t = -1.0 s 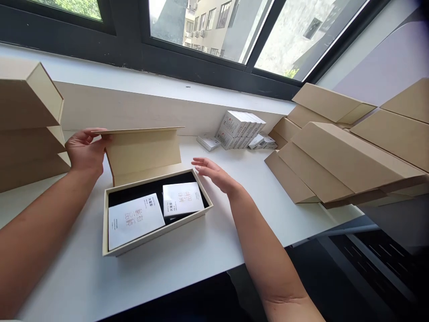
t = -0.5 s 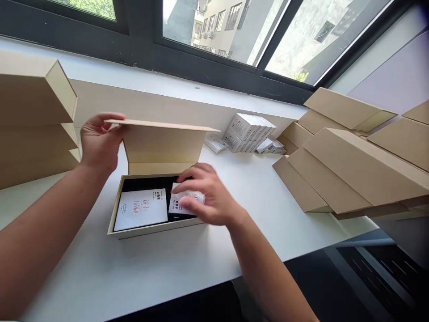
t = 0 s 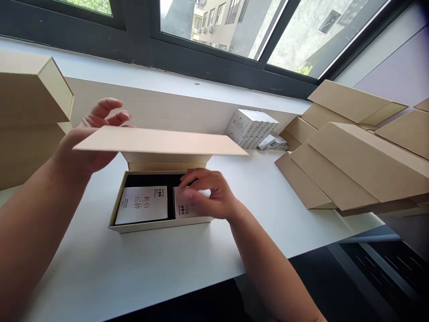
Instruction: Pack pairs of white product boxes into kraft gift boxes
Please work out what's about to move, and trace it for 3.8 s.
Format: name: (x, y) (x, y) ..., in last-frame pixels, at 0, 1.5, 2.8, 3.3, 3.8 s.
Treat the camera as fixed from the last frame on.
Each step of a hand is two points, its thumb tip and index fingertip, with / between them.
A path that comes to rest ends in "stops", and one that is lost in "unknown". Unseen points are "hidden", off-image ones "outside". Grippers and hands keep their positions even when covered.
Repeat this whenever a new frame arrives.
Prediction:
kraft gift box: (161, 188) (196, 177) (16, 42) stops
kraft gift box: (369, 164) (369, 164) (369, 164) (369, 164) (332, 155)
left hand: (122, 129)/(124, 117) (133, 150)/(152, 155) (144, 157)/(149, 155) (152, 164)/(153, 162) (153, 164)/(154, 162)
right hand: (187, 193)/(191, 204) (217, 191)/(218, 166) (157, 77)/outside unknown

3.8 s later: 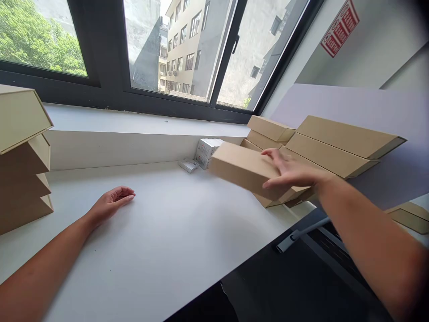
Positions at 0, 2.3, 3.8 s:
kraft gift box: (249, 171) (151, 218) (151, 218)
left hand: (134, 196)/(134, 194) (108, 185)/(91, 178) (113, 192)/(111, 188)
right hand: (259, 185)/(256, 159) (204, 158)/(210, 157) (190, 161)/(192, 154)

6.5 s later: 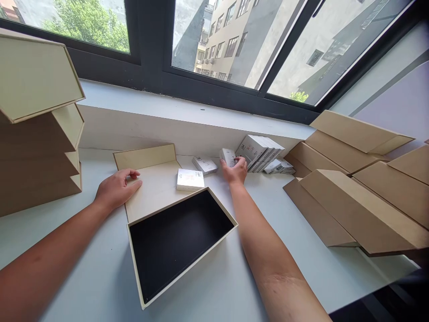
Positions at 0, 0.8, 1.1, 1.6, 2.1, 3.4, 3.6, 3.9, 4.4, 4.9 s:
small white product box: (205, 165) (205, 165) (205, 165) (205, 165) (220, 184) hidden hidden (199, 230) stops
small white product box: (229, 158) (222, 176) (230, 170) (227, 173) (223, 174) (210, 213) (208, 224) stops
right hand: (223, 160)/(235, 157) (225, 187)/(227, 167) (235, 161)/(234, 172) (218, 169)/(230, 163) (224, 185)/(223, 163) (137, 257)/(168, 239) (158, 241)/(184, 232) (222, 138)/(217, 133) (240, 154)/(252, 149) (251, 153)/(259, 146)

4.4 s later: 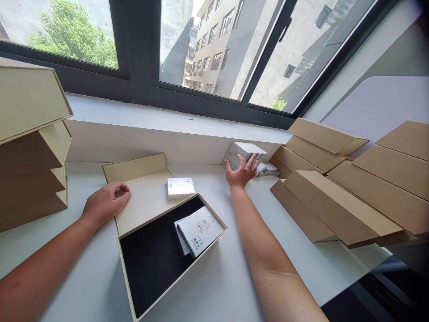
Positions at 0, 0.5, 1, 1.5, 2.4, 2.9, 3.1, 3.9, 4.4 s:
large white product box: (180, 188) (180, 188) (180, 188) (180, 188) (177, 193) (178, 181) (160, 285) (156, 264) (173, 261)
large white product box: (239, 155) (237, 155) (246, 150) (181, 176) (177, 183) (178, 169) (156, 276) (153, 256) (173, 251)
left hand: (129, 193)/(127, 194) (129, 193)/(126, 193) (129, 193)/(127, 194) (128, 193)/(126, 193) (129, 194)/(127, 194) (130, 194)/(127, 194) (130, 194)/(127, 194) (134, 187)/(129, 186) (188, 274)/(182, 242)
right hand: (227, 160)/(238, 155) (238, 159)/(245, 151) (242, 155)/(246, 151) (181, 169)/(192, 179) (184, 199)/(179, 175) (185, 192)/(176, 166) (193, 259)/(157, 231) (188, 265)/(163, 227) (191, 261)/(174, 235)

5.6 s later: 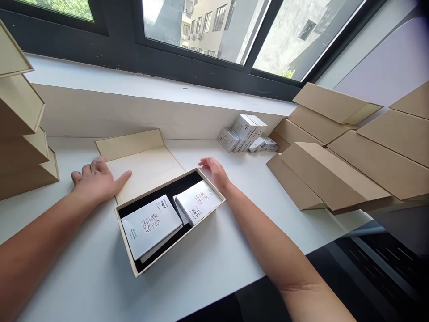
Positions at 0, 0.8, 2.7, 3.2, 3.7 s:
kraft gift box: (164, 210) (180, 233) outside stops
kraft gift box: (332, 176) (332, 176) hidden hidden (237, 182)
left hand: (127, 169)/(118, 163) (71, 237)/(130, 172) (114, 163)/(142, 165) (114, 162)/(139, 163) (118, 169)/(142, 165)
right hand: (209, 154)/(199, 159) (229, 147)/(208, 148) unknown

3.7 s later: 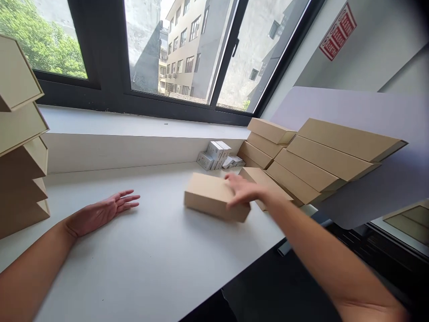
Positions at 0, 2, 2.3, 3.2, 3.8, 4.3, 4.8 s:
kraft gift box: (217, 197) (154, 204) (167, 224) (144, 206) (140, 212) (138, 212) (137, 213)
left hand: (116, 197)/(135, 191) (116, 208)/(130, 198) (131, 202)/(127, 208) unknown
right hand: (228, 207)/(223, 183) (192, 187)/(198, 162) (230, 188)/(214, 169) (217, 172)/(220, 173) (215, 165)/(222, 163) (213, 165)/(220, 165) (213, 165)/(219, 165)

